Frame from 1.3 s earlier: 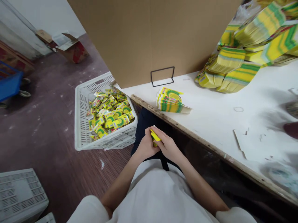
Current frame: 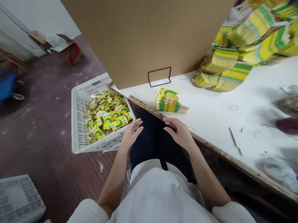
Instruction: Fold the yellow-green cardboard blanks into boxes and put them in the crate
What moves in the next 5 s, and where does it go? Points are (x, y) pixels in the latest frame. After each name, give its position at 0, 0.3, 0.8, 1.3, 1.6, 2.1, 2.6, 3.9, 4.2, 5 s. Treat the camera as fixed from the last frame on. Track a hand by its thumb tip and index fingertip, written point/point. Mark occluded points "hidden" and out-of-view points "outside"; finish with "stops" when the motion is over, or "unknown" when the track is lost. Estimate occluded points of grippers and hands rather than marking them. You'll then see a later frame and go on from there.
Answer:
yellow-green cardboard box: hidden (171, 96) (167, 95) (138, 133) (148, 130) (152, 139) (159, 138) (153, 137) (132, 123) hidden
left hand: (142, 127)/(140, 119) (150, 133)/(149, 126) (157, 136)/(155, 126) (130, 125)/(139, 126) (144, 128)/(145, 126) (159, 150)/(155, 128) (161, 147)/(158, 134) (155, 146)/(155, 133) (138, 130)/(131, 121) (145, 131)/(143, 126)
right hand: (165, 127)/(163, 121) (180, 104)/(181, 100) (173, 104)/(176, 101) (143, 146)/(147, 139) (151, 135)/(153, 133) (156, 139)/(148, 137) (155, 137)/(154, 124) (155, 143)/(152, 136) (154, 139)/(157, 121) (179, 102)/(180, 99)

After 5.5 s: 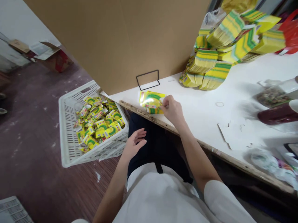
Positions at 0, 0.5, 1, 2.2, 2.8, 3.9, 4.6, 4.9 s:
yellow-green cardboard box: (153, 100) (131, 136) (137, 139) (152, 140) (149, 139) hidden hidden hidden
left hand: (145, 139)/(143, 129) (123, 130)/(133, 129) (134, 131)/(133, 135) (155, 148)/(150, 133) (150, 147)/(147, 134) unknown
right hand: (161, 108)/(162, 106) (136, 149)/(139, 141) (138, 148)/(139, 143) (153, 134)/(150, 127) (152, 138)/(148, 125) (154, 139)/(152, 127) (164, 100)/(166, 99) (161, 101)/(164, 101)

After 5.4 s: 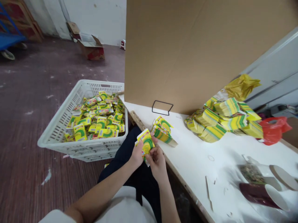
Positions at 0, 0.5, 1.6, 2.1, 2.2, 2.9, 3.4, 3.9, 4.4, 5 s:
yellow-green cardboard box: (147, 144) (153, 149) (161, 166) (157, 161) (156, 161) hidden hidden hidden hidden hidden
yellow-green cardboard box: hidden hidden hidden hidden hidden hidden (165, 125) (140, 144) (150, 152) (155, 158)
left hand: (141, 139)/(151, 136) (150, 142)/(152, 142) (159, 176)/(161, 160) (153, 171)/(158, 155) (153, 171)/(156, 157) (132, 132)/(121, 121) (152, 159)/(153, 151) unknown
right hand: (148, 153)/(151, 153) (153, 158)/(154, 156) (162, 159)/(161, 150) (163, 160)/(165, 148) (159, 163)/(159, 151) (163, 156)/(166, 148) (168, 128)/(172, 131) (147, 152)/(152, 149) (152, 158)/(152, 156) (160, 161)/(167, 150)

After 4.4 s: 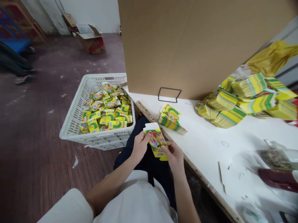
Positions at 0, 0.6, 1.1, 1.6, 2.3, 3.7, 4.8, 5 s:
yellow-green cardboard box: (156, 141) (162, 146) (162, 151) (159, 147) (159, 151) hidden hidden hidden
yellow-green cardboard box: hidden hidden hidden hidden hidden (172, 113) (143, 137) (148, 138)
left hand: (151, 133)/(152, 134) (164, 161)/(161, 143) (159, 159)/(164, 146) (154, 156)/(158, 144) (156, 162)/(160, 146) (151, 140)/(152, 133) unknown
right hand: (159, 146)/(159, 144) (167, 149)/(174, 138) (165, 148)/(162, 136) (162, 151)/(163, 138) (161, 149)/(161, 145) (177, 117)/(180, 117) (144, 151)/(149, 145) (148, 149)/(152, 145)

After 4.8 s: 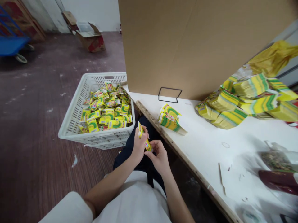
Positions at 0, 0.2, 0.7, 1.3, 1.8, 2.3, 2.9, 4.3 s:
yellow-green cardboard box: (144, 138) (149, 139) (156, 141) (156, 140) (160, 141) (162, 148) (163, 149) hidden
right hand: (145, 151)/(150, 145) (149, 150)/(153, 145) (157, 151)/(160, 147) (157, 148)/(161, 148) (163, 149)/(163, 149) (170, 151)/(178, 138) (162, 151)/(163, 138) (176, 119)/(179, 120)

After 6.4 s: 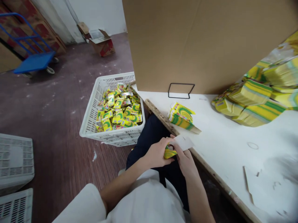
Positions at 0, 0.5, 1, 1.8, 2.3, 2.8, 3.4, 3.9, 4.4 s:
yellow-green cardboard box: (173, 149) (163, 148) (168, 146) hidden hidden hidden hidden hidden hidden
yellow-green cardboard box: hidden hidden hidden (185, 112) (185, 110) (176, 118) (153, 139) (168, 138) (172, 148)
right hand: (174, 145)/(172, 137) (165, 152)/(163, 139) (173, 152)/(168, 145) (190, 130)/(190, 125) (190, 120)/(192, 118) (179, 130)/(184, 130) (155, 156)/(160, 148) (174, 145)/(171, 143) (174, 149)/(186, 135)

